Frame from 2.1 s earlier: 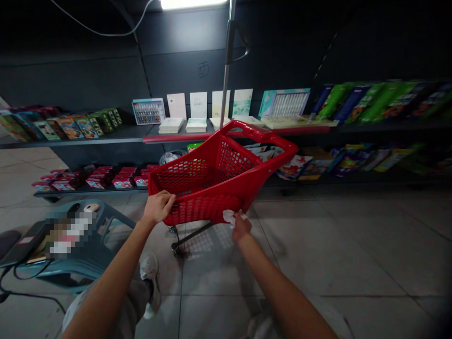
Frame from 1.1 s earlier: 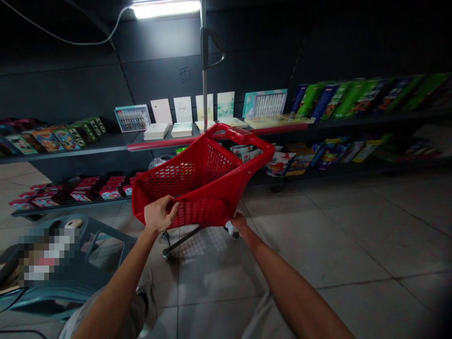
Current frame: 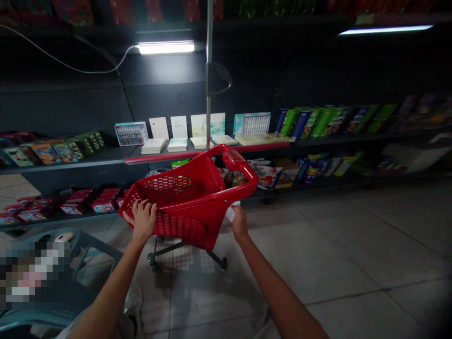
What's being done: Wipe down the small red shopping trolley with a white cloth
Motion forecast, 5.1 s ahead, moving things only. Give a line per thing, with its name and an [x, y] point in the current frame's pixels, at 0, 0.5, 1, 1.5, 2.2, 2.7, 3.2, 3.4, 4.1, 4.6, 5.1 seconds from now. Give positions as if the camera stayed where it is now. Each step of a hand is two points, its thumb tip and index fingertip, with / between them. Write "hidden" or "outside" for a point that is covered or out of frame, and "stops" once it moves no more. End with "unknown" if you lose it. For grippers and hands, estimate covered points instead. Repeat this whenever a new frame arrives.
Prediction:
small red shopping trolley: [189, 200] [188, 196] [186, 194] [183, 191] [176, 193] [173, 193] [166, 198] [165, 200] [162, 214] [167, 214] [157, 217]
white cloth: [232, 212] [218, 219] [214, 208] [211, 197] [192, 186] [222, 204] [195, 190] [190, 184] [208, 186] [242, 138] [220, 140]
left hand: [154, 206]/[156, 208] [186, 216]/[184, 200] [201, 215]/[191, 191] [194, 213]/[185, 197] [180, 220]/[170, 202] [174, 222]/[165, 203] [163, 227]/[156, 206] [152, 231]/[145, 209] [131, 248]/[126, 212] [128, 238]/[124, 207] unknown
right hand: [232, 205]/[227, 206] [216, 213]/[213, 217] unknown

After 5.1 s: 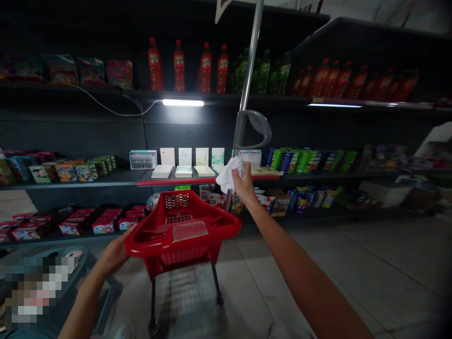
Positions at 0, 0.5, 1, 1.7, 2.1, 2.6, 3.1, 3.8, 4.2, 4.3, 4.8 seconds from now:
small red shopping trolley: [183, 231] [180, 230] [180, 232] [179, 221] [179, 222] [181, 226] [182, 229] [191, 218] stops
white cloth: [230, 175] [226, 193] [216, 218] [177, 229] [150, 231] [185, 231] [233, 228] [187, 239] [183, 243] [190, 238] [224, 229]
right hand: [234, 169]/[237, 165] [230, 188]/[232, 182] [220, 217]/[220, 210] [181, 235]/[182, 225] [160, 240]/[156, 231] [193, 233]/[188, 226] [234, 229]/[235, 226] [172, 247]/[170, 234] [179, 253]/[173, 246] [186, 246]/[182, 240] [223, 227]/[227, 225]

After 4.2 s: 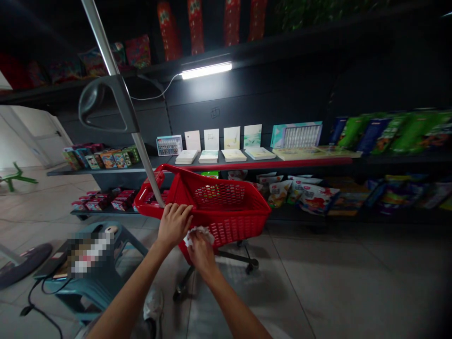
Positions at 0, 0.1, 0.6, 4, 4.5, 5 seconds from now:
white cloth: [198, 235] [206, 232] [251, 226] [192, 257] [220, 242] [249, 227]
right hand: [193, 246]/[187, 237] [201, 240]/[197, 233] [249, 223]/[255, 222] [192, 255]/[193, 256] unknown

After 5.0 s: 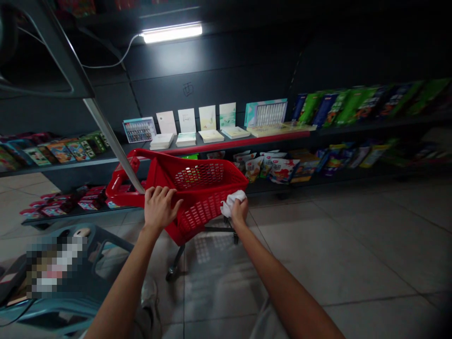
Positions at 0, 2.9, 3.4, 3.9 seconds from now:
small red shopping trolley: [189, 193] [189, 206] [193, 206] [196, 205]
white cloth: [232, 202] [254, 219] [257, 209] [254, 219]
left hand: [180, 200]/[178, 193] [201, 226]/[194, 238] [196, 221]/[191, 233] [187, 221]/[176, 201]
right hand: [239, 198]/[241, 192] [253, 203]/[250, 208] [261, 198]/[256, 199] [251, 206]/[246, 205]

